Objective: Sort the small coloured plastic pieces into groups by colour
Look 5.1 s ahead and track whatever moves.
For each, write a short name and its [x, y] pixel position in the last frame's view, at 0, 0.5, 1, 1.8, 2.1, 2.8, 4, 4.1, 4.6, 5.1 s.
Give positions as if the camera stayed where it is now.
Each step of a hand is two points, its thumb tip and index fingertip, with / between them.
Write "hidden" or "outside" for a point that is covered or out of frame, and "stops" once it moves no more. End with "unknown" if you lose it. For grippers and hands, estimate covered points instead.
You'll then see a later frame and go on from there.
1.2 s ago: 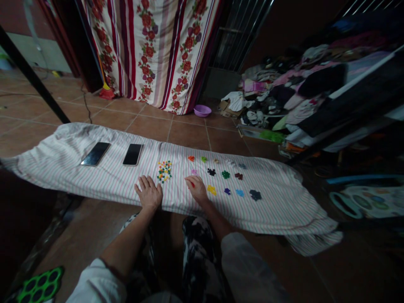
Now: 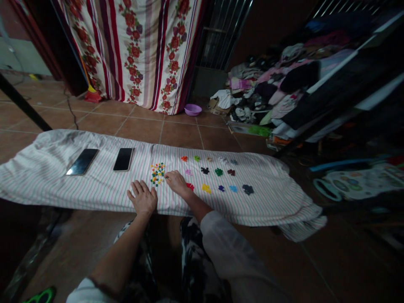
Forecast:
small green plastic piece: [166, 177] [201, 168] [219, 170] [218, 170] hidden hidden hidden hidden hidden hidden
small green plastic piece: hidden hidden hidden hidden hidden [163, 174] [168, 171] [171, 171] [196, 169] [219, 170]
right hand: [168, 179]/[163, 179] [203, 170]/[199, 168] [222, 173]/[218, 171] [221, 172]/[217, 169] [204, 168]/[200, 166] [166, 174]/[164, 175] [170, 174]/[166, 172] [173, 174]/[169, 172] [199, 171]/[195, 169] [223, 171]/[219, 170]

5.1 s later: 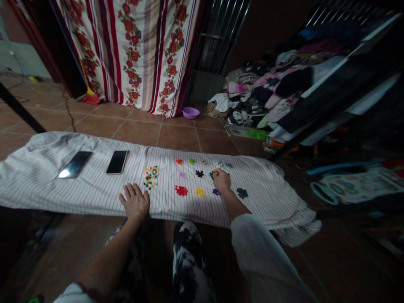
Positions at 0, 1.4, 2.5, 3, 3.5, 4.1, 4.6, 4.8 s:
small green plastic piece: hidden hidden [157, 176] [167, 174] [195, 170] [213, 171] [214, 173] hidden
right hand: [217, 174]/[213, 172] [184, 171]/[181, 170] [159, 178]/[156, 177] [170, 177]/[165, 175] [198, 173]/[193, 171] [216, 174]/[211, 171] stops

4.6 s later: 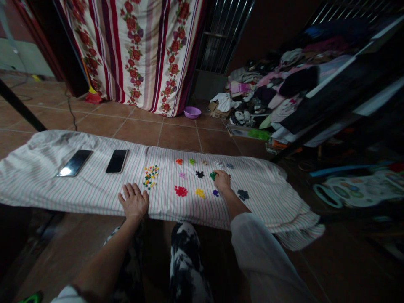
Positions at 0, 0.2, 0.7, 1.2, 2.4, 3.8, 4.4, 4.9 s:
small green plastic piece: hidden hidden hidden hidden [154, 172] [213, 169] stops
right hand: [219, 176]/[213, 173] [218, 175]/[213, 173] [213, 174]/[207, 172] [188, 172]/[185, 172] [156, 173]/[155, 172] [215, 172]/[212, 169] stops

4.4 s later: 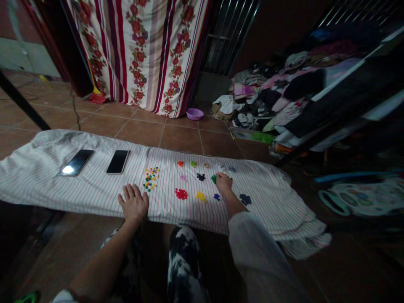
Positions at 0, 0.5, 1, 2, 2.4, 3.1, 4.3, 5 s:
small green plastic piece: hidden hidden hidden hidden hidden [154, 174] [220, 181] [216, 179]
left hand: [144, 194]/[133, 186] [143, 194]/[133, 186] [143, 193]/[133, 185] [143, 193]/[133, 185] [144, 193]/[133, 185] [144, 193]/[133, 185] [138, 187]/[134, 187] [140, 187]/[135, 186]
right hand: [219, 177]/[215, 175] [218, 177]/[214, 174] [206, 176]/[201, 175] [162, 175]/[159, 174] [156, 175]/[152, 174] [156, 175]/[154, 175] [224, 184]/[220, 182] [216, 183]/[215, 179]

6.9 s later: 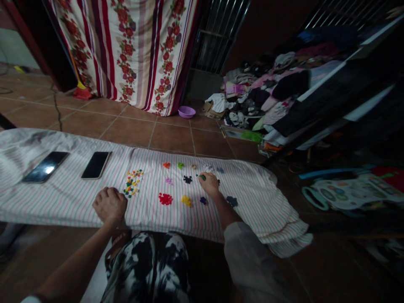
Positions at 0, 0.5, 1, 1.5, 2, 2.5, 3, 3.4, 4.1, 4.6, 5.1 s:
right hand: [200, 178]/[199, 176] [199, 176]/[197, 178] [204, 186]/[204, 178] [203, 182]/[204, 176] [198, 180]/[201, 174] [198, 177]/[199, 174] [214, 181]/[211, 179] [216, 182]/[213, 181] [215, 179]/[211, 179] [196, 179]/[194, 178] [199, 179]/[197, 178]

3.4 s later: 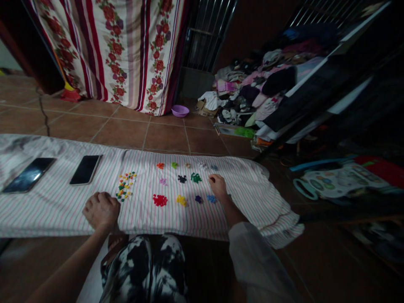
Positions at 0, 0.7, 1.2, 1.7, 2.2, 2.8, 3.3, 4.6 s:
right hand: [210, 180]/[207, 179] [209, 177]/[206, 177] [191, 178]/[189, 177] [194, 178]/[192, 177] [196, 179]/[193, 177] [194, 178]/[192, 176] [206, 185]/[201, 179] [181, 181]/[179, 176]

